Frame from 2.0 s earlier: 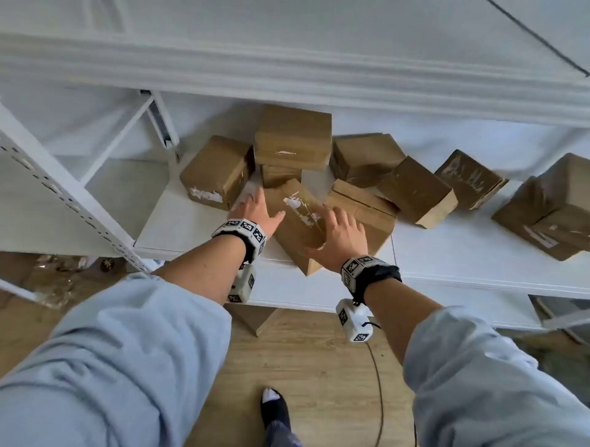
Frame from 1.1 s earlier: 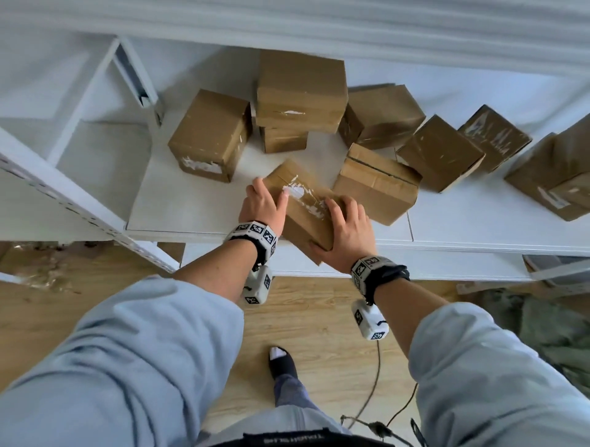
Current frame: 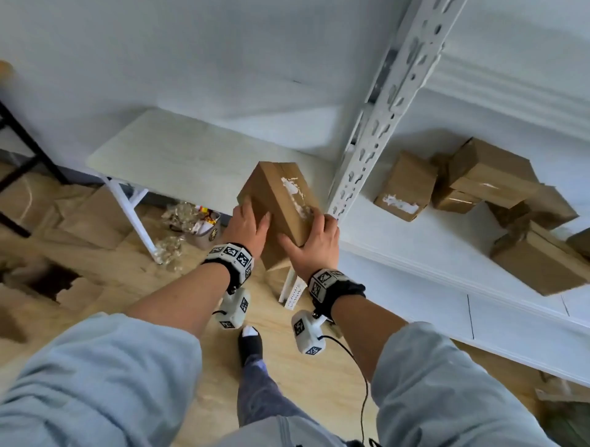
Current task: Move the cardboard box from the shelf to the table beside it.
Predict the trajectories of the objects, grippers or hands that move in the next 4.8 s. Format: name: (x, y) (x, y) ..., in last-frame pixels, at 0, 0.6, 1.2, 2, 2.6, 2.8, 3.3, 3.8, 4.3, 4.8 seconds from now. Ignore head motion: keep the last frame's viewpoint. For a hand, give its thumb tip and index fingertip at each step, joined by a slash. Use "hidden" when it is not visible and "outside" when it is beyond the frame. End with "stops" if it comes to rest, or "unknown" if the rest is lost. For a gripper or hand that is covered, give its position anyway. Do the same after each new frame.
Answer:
cardboard box with torn label residue on its broad face: (279, 207) (293, 150) (312, 163) stops
cardboard box with torn white label on its end: (407, 185) (407, 185) (407, 185) (407, 185) (407, 185) (407, 185) (400, 200) (417, 196) (405, 241) (319, 247)
left hand: (267, 212)/(246, 196) (280, 157)/(269, 153) (276, 171)/(270, 164) (346, 238)/(345, 222) (415, 191)/(389, 175) (414, 184)/(387, 168) (407, 188)/(384, 182) (419, 200)/(399, 191) (398, 249)/(380, 232) (302, 254)/(288, 232)
right hand: (280, 234)/(312, 211) (303, 157)/(309, 168) (298, 183)/(316, 171) (381, 254)/(399, 245) (452, 218)/(466, 215) (437, 203)/(448, 202) (419, 199)/(430, 196) (431, 207)/(438, 210) (419, 252)/(427, 267) (323, 257)/(334, 274)

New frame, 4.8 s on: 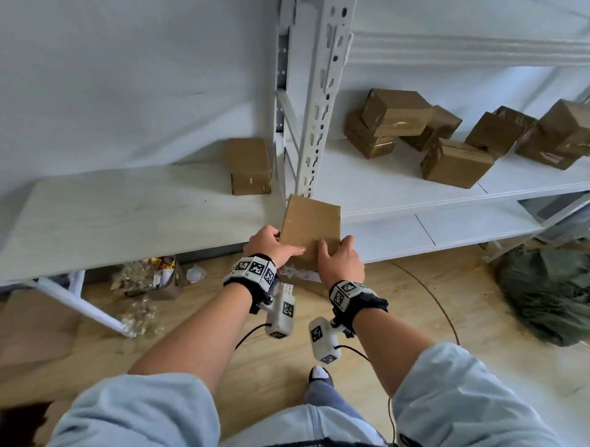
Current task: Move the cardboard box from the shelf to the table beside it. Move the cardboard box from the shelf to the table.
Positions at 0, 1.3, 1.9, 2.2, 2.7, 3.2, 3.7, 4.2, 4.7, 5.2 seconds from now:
cardboard box with torn white label on its end: (310, 234) (209, 160) (216, 170) stops
cardboard box with dark top seam: (456, 163) (456, 163) (456, 163) (456, 163) (456, 163) (456, 163) (456, 163) (456, 163) (467, 166) (460, 185)
left hand: (306, 247)/(280, 235) (206, 177)/(191, 168) (210, 197)/(198, 180) (236, 235)/(225, 200) (340, 259)/(342, 211) (441, 219)/(443, 178) (459, 183)/(461, 146) (450, 168)/(457, 137) (457, 173)/(460, 143) (446, 201)/(449, 160)
right hand: (323, 240)/(338, 249) (223, 167)/(233, 163) (228, 189)/(237, 175) (254, 224)/(270, 201) (365, 243)/(394, 215) (475, 219)/(504, 196) (486, 186)/(508, 166) (469, 170)/(484, 152) (476, 178)/(490, 157) (471, 202)/(485, 174)

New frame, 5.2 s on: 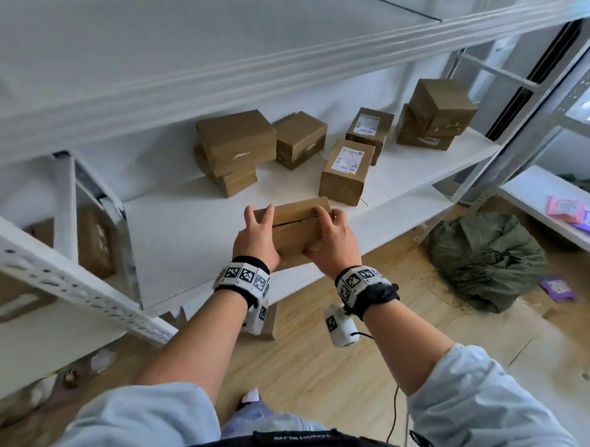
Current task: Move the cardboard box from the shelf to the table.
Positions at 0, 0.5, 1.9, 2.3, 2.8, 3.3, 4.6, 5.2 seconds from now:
cardboard box with dark top seam: (295, 231) (211, 306) (19, 207) (46, 207) (27, 207) stops
left hand: (278, 259)/(270, 207) (164, 351)/(167, 289) outside (13, 227)/outside outside outside (324, 279)/(312, 227) (349, 184)/(332, 156)
right hand: (308, 253)/(317, 213) (213, 344)/(227, 290) (13, 228)/(13, 185) (48, 221)/(44, 182) (31, 228)/(27, 179) outside (340, 293)/(363, 252) (352, 199)/(375, 174)

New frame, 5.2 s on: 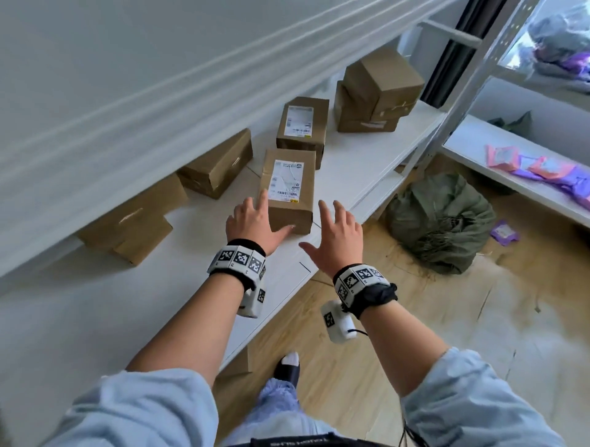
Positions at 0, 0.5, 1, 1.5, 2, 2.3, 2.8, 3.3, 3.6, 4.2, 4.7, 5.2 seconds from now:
cardboard box with white shipping label: (287, 189) (291, 179) (302, 213) (271, 324) outside outside outside outside outside stops
left hand: (293, 225)/(262, 189) (293, 207)/(269, 179) (312, 245)/(277, 217) (293, 387)/(233, 351) outside outside outside outside outside outside outside outside
right hand: (302, 244)/(324, 203) (297, 220)/(302, 191) (314, 256)/(316, 227) (296, 394)/(294, 351) outside outside outside outside outside outside outside outside/(253, 440)

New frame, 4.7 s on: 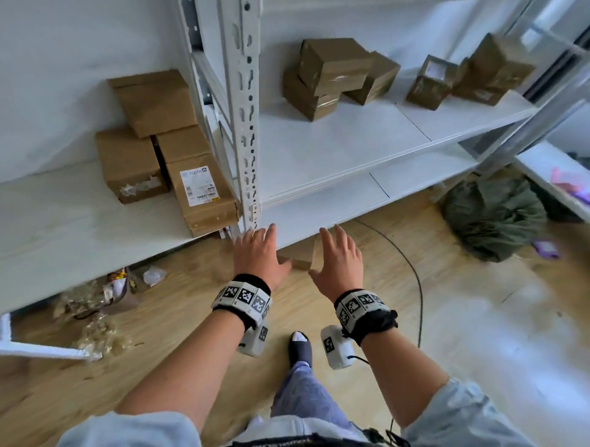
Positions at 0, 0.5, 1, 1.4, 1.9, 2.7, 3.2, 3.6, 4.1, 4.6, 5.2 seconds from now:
wide plain cardboard box: (334, 65) (334, 65) (334, 65) (334, 65) (335, 74) (345, 140) (308, 187) (204, 222) (134, 144) (162, 141) (156, 143)
left hand: (295, 256)/(271, 222) (381, 194)/(364, 160) (370, 132)/(346, 100) (344, 93)/(322, 54) (333, 89)/(319, 60) (348, 162)/(325, 131) (310, 221)/(281, 183) (194, 263)/(149, 234) (114, 169)/(69, 144) (145, 158)/(116, 131) (167, 213)/(137, 179)
right hand: (313, 271)/(325, 232) (397, 210)/(411, 177) (382, 146)/(392, 114) (355, 93)/(369, 57) (345, 84)/(360, 63) (361, 162)/(376, 131) (326, 221)/(346, 183) (224, 269)/(242, 222) (149, 180)/(165, 138) (172, 162)/(185, 128) (181, 213)/(193, 167)

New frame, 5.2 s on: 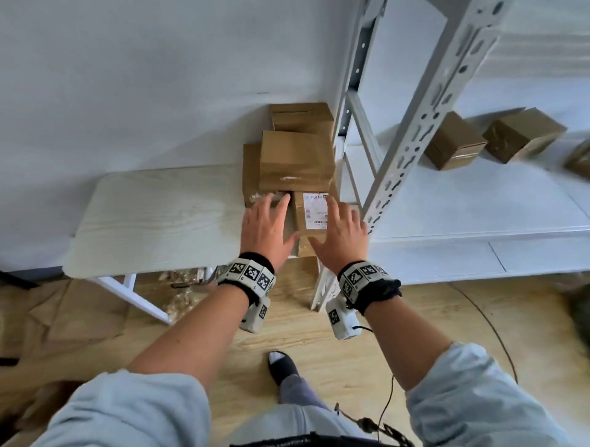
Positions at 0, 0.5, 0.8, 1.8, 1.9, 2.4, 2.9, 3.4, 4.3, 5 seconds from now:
small narrow cardboard box: (454, 141) (454, 141) (454, 141) (454, 141) (454, 141) (472, 171) (517, 179) (463, 245) (266, 260) (209, 149)
left hand: (297, 233)/(283, 196) (441, 310)/(424, 258) (521, 280)/(505, 230) (472, 163)/(462, 130) (463, 161)/(453, 130) (476, 158)/(462, 154) (498, 210)/(504, 172) (464, 279)/(445, 241) (267, 299)/(245, 260) (206, 178)/(195, 152)
right hand: (308, 236)/(332, 197) (451, 327)/(489, 288) (532, 302)/(575, 268) (487, 165)/(500, 138) (478, 160)/(487, 134) (487, 161)/(482, 158) (533, 210)/(539, 186) (484, 283)/(487, 257) (283, 302)/(292, 274) (220, 174)/(226, 157)

